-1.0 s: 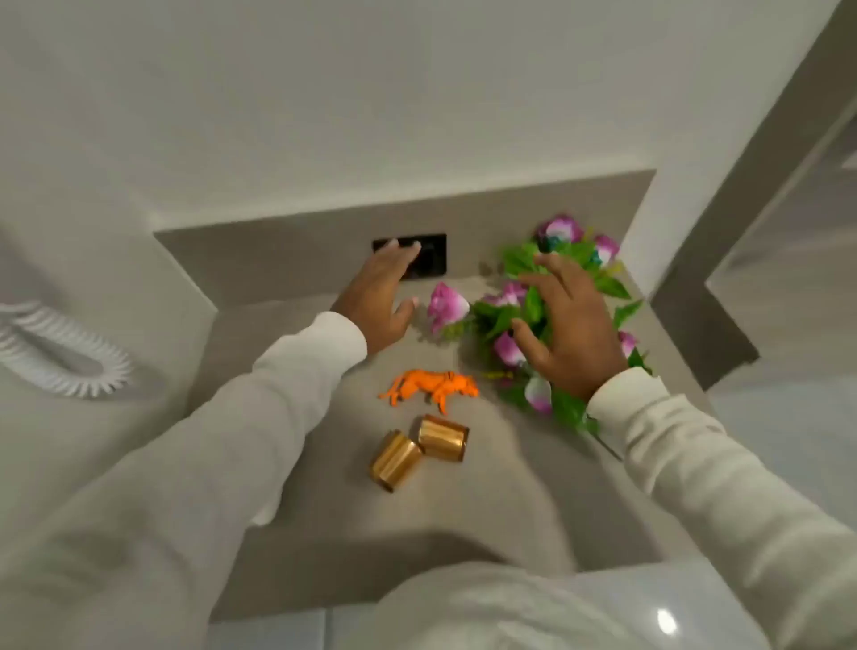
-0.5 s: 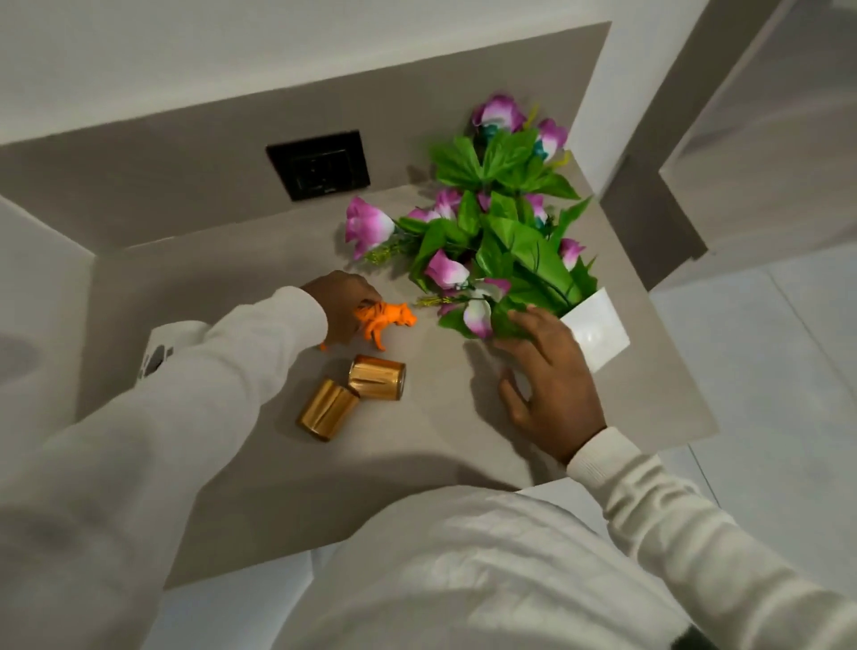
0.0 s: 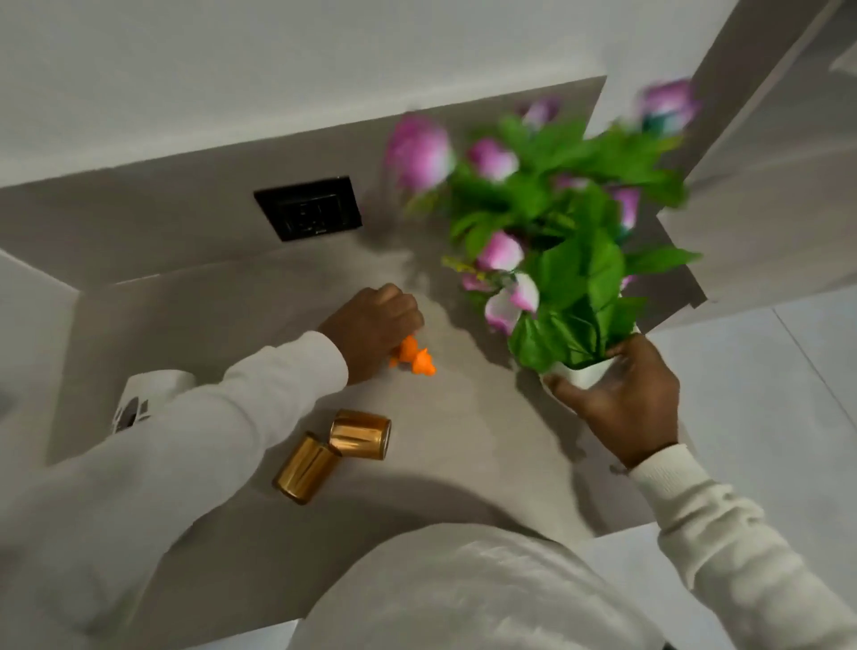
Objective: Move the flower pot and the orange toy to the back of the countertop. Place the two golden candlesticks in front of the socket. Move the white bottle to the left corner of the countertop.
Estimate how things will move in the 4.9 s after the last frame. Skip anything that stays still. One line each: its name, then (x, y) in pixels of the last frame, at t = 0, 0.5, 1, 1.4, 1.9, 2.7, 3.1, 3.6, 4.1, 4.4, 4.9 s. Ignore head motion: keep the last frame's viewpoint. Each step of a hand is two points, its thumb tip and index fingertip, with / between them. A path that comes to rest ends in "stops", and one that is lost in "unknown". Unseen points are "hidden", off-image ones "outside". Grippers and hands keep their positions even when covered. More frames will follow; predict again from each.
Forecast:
white pot with purple flowers: (556, 248) (636, 207) (579, 111) (576, 91) (533, 133) stops
orange toy tiger: (408, 352) (421, 340) (435, 263) (433, 252) stops
golden candle holder: (307, 468) (307, 468) (307, 468) (307, 468) (309, 461) (286, 419) (289, 300) (284, 254) stops
golden candle holder: (360, 434) (360, 434) (360, 434) (360, 434) (356, 433) (374, 390) (358, 288) (360, 238) stops
white bottle with lotus logo: (145, 405) (145, 405) (145, 405) (145, 405) (145, 405) (145, 405) (145, 405) (145, 405) (126, 469) (18, 398) (28, 372)
left hand: (398, 352)/(407, 335) (415, 336)/(395, 315) (445, 262)/(428, 247) (432, 247)/(403, 238) (332, 470)/(313, 417) (318, 438)/(276, 404) (315, 315)/(281, 291) (303, 283)/(272, 259) (175, 453)/(93, 421) (113, 382)/outside (143, 388)/(55, 396)
right hand: (543, 376)/(603, 358) (552, 356)/(615, 326) (526, 237)/(580, 211) (523, 234)/(594, 206) (363, 467)/(373, 433) (353, 424)/(383, 380) (342, 310)/(367, 282) (338, 277)/(380, 244) (236, 424)/(244, 365) (199, 427)/(203, 364) (200, 425)/(201, 362)

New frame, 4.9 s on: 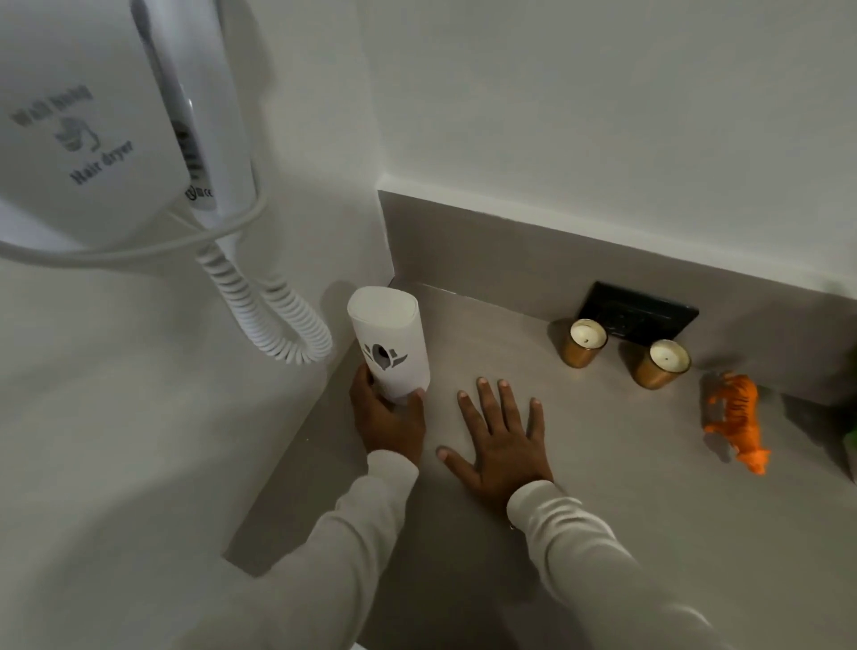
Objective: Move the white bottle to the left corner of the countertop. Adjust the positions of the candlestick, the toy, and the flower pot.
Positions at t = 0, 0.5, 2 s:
white bottle with lotus logo: (391, 346) (396, 265) (404, 249)
left hand: (427, 391)/(372, 360) (429, 309)/(386, 304) (590, 369)/(569, 320)
right hand: (444, 446)/(464, 390) (443, 443)/(463, 386) (649, 392)/(691, 378)

